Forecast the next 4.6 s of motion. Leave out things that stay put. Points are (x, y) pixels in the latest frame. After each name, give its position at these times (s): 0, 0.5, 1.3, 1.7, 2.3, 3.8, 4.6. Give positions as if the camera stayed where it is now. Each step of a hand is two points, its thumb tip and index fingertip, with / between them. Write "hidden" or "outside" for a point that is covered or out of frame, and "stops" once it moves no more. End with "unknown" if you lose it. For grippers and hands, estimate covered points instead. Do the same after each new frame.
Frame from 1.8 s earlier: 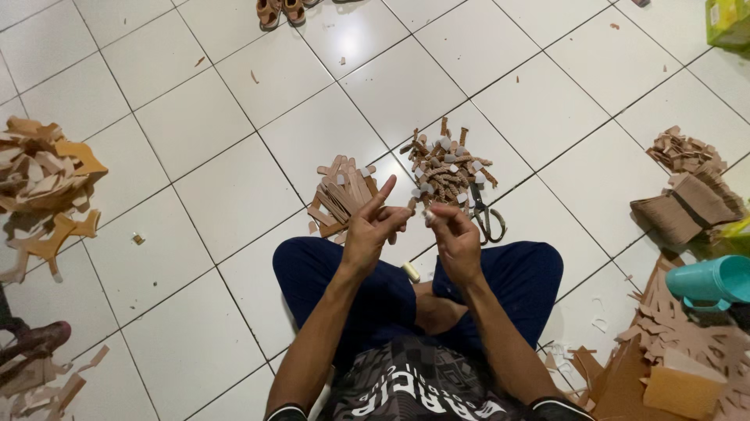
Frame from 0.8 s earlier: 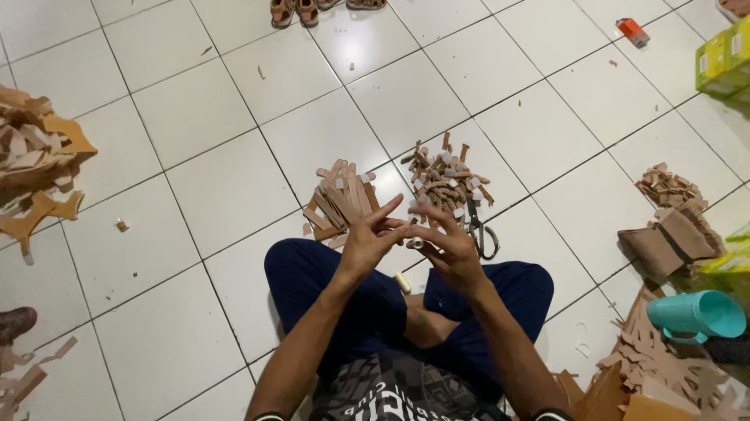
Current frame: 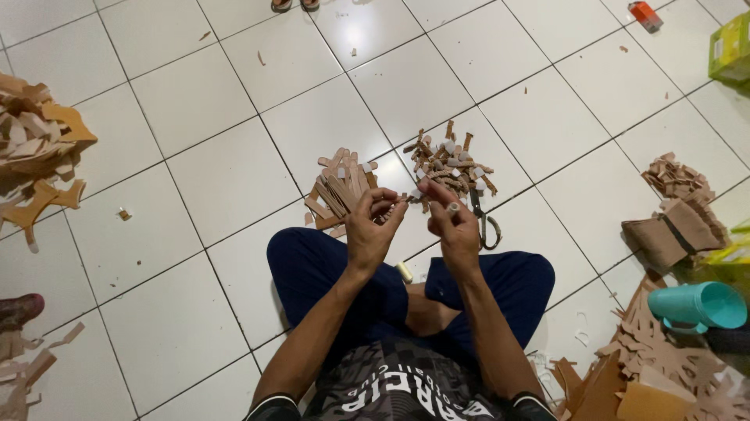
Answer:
small thread spool: (452, 209) (431, 215) (448, 240) (443, 236) (435, 230) (451, 222) (444, 227)
brown braided sandal strap: (400, 202) (397, 216) (439, 227) (434, 218) hidden hidden hidden
brown slit sandal strap with rounded end: hidden hidden (355, 224) (356, 227) (401, 225) (415, 222) (415, 225)
left hand: (403, 209)/(393, 199) (401, 227)/(392, 196) (351, 194)/(346, 188) (358, 210)/(359, 209) (395, 226)/(391, 218) (408, 211)/(414, 213) (414, 220)/(416, 219)
right hand: (436, 210)/(431, 195) (413, 220)/(409, 208) (432, 224)/(427, 231) (422, 238)/(417, 249) (411, 217)/(409, 216) (422, 215)/(419, 214) (420, 219)/(417, 219)

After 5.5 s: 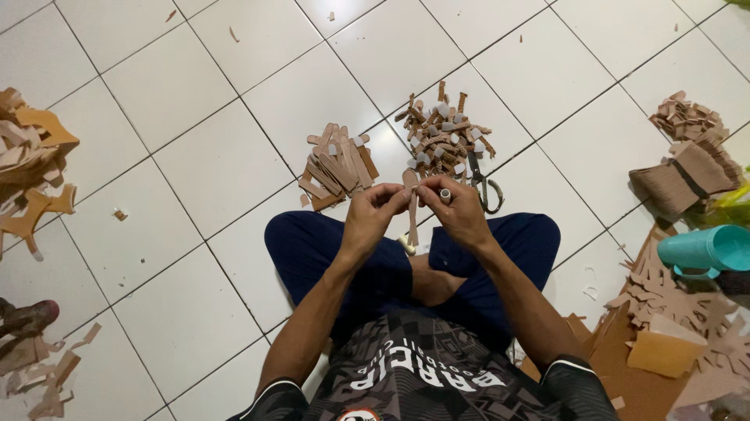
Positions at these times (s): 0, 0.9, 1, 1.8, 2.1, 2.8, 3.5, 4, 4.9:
brown slit sandal strap with rounded end: (412, 200) (412, 199) (411, 198) (414, 199) (409, 194) (407, 193) (403, 193) (409, 197) (402, 181)
left hand: (407, 195)/(411, 193) (409, 199)/(407, 182) (406, 195)/(406, 182) (406, 196)/(407, 191) (404, 195)/(403, 195) (402, 195)/(401, 191) (404, 196)/(404, 191) (403, 197)/(400, 194) (398, 185)/(397, 182)
right hand: (420, 191)/(417, 188) (416, 196)/(410, 188) (412, 207)/(409, 195) (418, 197)/(416, 189) (413, 194)/(412, 189) (413, 193)/(413, 191) (412, 190)/(410, 190) (409, 197)/(409, 193) (407, 186)/(404, 181)

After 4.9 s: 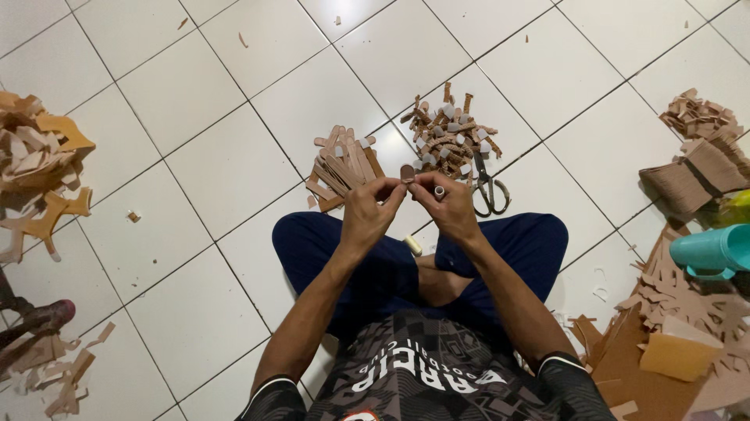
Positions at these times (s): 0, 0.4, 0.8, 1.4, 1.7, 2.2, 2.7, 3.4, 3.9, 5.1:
small thread spool: (439, 192) (429, 206) (442, 198) (436, 194) (441, 191) (437, 192) (437, 189) (438, 187) (430, 198) (439, 190)

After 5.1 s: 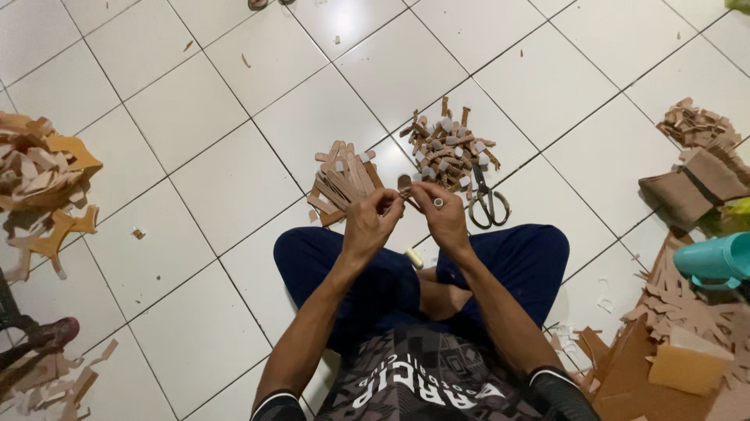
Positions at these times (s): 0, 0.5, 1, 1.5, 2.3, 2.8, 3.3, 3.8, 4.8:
small thread spool: (438, 203) (424, 218) (415, 211) (413, 208) (448, 190) (456, 184) (453, 182) (446, 174) (436, 194)
brown slit sandal strap with rounded end: (405, 192) (404, 200) (390, 203) (390, 202) (421, 174) (425, 164) (415, 170) (413, 164) (411, 169)
left hand: (400, 200)/(401, 198) (398, 205)/(397, 204) (384, 209)/(385, 214) (389, 206)/(393, 209) (420, 189)/(419, 179) (422, 176)/(421, 173) (409, 179)/(409, 173) (410, 170)/(411, 166) (405, 180)/(404, 177)
right hand: (414, 190)/(408, 184) (407, 208)/(409, 200) (396, 211)/(397, 208) (394, 203)/(395, 201) (425, 186)/(425, 179) (432, 175)/(430, 172) (424, 175)/(424, 172) (421, 166)/(417, 174) (416, 178)/(419, 174)

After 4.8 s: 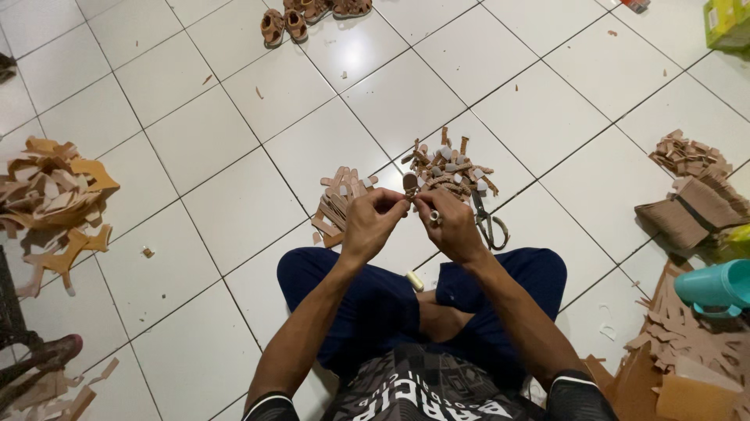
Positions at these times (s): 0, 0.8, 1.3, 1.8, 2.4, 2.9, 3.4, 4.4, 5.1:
small thread spool: (435, 216) (444, 216) (447, 220) (444, 219) (445, 211) (451, 207) (433, 213) (442, 216) (446, 214)
left hand: (405, 202)/(404, 200) (408, 208)/(411, 210) (412, 208)/(411, 196) (406, 212)/(406, 205) (413, 207)/(414, 202) (411, 217)/(413, 215) (404, 206)/(404, 202) (414, 214)/(416, 214) (410, 213)/(409, 207)

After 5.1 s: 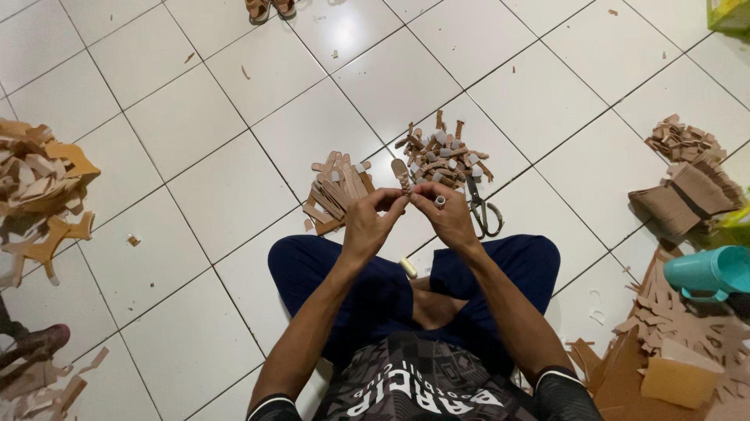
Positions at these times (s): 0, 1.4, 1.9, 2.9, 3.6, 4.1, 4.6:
brown slit sandal strap with rounded end: (405, 182) (411, 192) (414, 196) (424, 181) (414, 187) (407, 186) (409, 164)
left hand: (404, 201)/(403, 194) (403, 214)/(403, 211) (410, 201)/(411, 199) (423, 197)/(421, 194) (416, 201)/(418, 203) (408, 197)/(416, 194) (404, 173)/(407, 166)
right hand: (412, 198)/(410, 194) (405, 205)/(400, 205) (418, 201)/(413, 195) (429, 200)/(429, 200) (423, 197)/(421, 197) (417, 202)/(415, 198) (420, 181)/(418, 177)

